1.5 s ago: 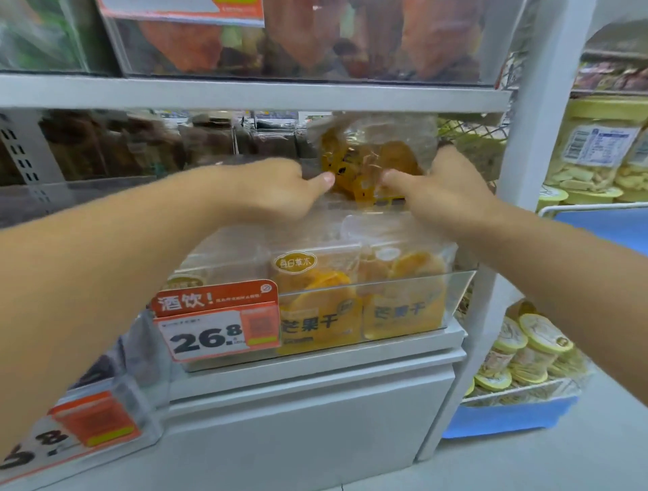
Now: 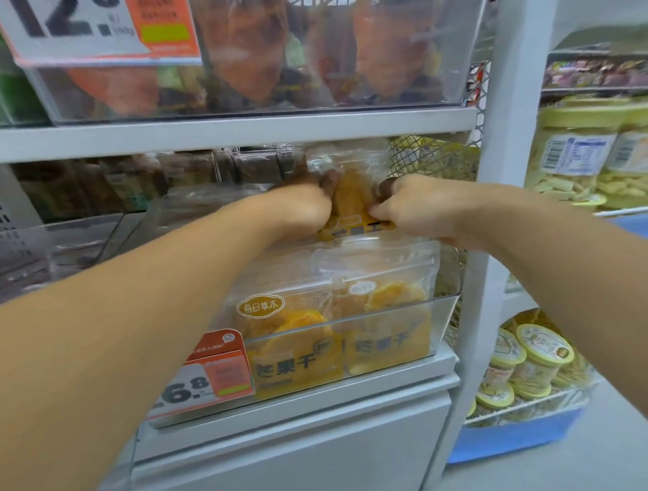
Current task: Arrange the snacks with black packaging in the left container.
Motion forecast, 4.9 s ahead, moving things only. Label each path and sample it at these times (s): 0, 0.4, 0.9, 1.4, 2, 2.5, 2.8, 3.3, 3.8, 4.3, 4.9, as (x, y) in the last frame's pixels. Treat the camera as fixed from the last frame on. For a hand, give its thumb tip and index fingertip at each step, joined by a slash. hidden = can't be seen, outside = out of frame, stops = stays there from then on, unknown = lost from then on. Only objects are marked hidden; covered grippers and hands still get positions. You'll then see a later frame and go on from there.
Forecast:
clear bag of yellow dried fruit: (350, 196) (350, 191) (351, 189) (349, 189) (349, 192) (348, 191) (335, 185) stops
clear plastic bin of black snack packets: (46, 273) (46, 273) (46, 273) (46, 273) (46, 273) (46, 273) (46, 273) (46, 273) (46, 273) (46, 273) outside
left hand: (335, 167)/(322, 178) (342, 201)/(327, 225) (355, 185)/(336, 202) (374, 171)/(360, 185) (308, 211)/(300, 219) (318, 212)/(308, 229) (260, 247)/(271, 253) outside outside outside outside
right hand: (367, 210)/(370, 218) (342, 201)/(353, 208) (342, 202)/(364, 199) (344, 219)/(354, 210) (373, 199)/(377, 202) (380, 211)/(392, 232) (239, 236)/(264, 278) outside outside outside/(12, 270) outside

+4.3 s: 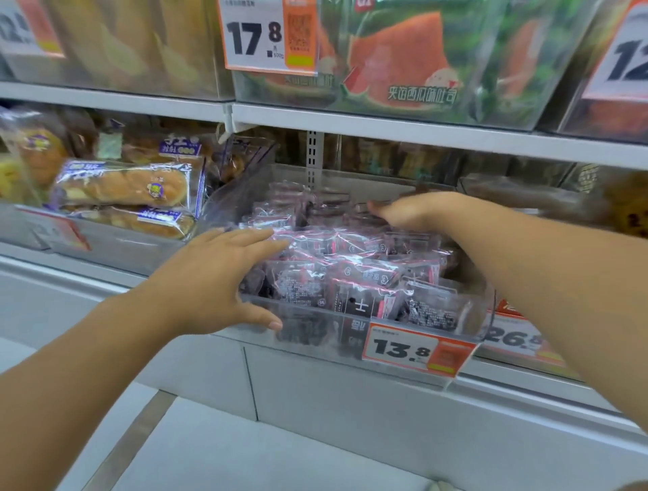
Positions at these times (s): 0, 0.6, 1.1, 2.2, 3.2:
clear plastic bin of black snack packets: (339, 268) (335, 258) (332, 265) (338, 241) (338, 241)
left hand: (290, 326)/(294, 232) (277, 315)/(267, 293) (282, 303)/(265, 305) (333, 240)/(308, 203) (325, 227)/(331, 225)
right hand: (364, 209)/(375, 208) (405, 352)/(396, 334) (383, 320)/(409, 323) (346, 250)/(367, 211) (329, 205)/(332, 195)

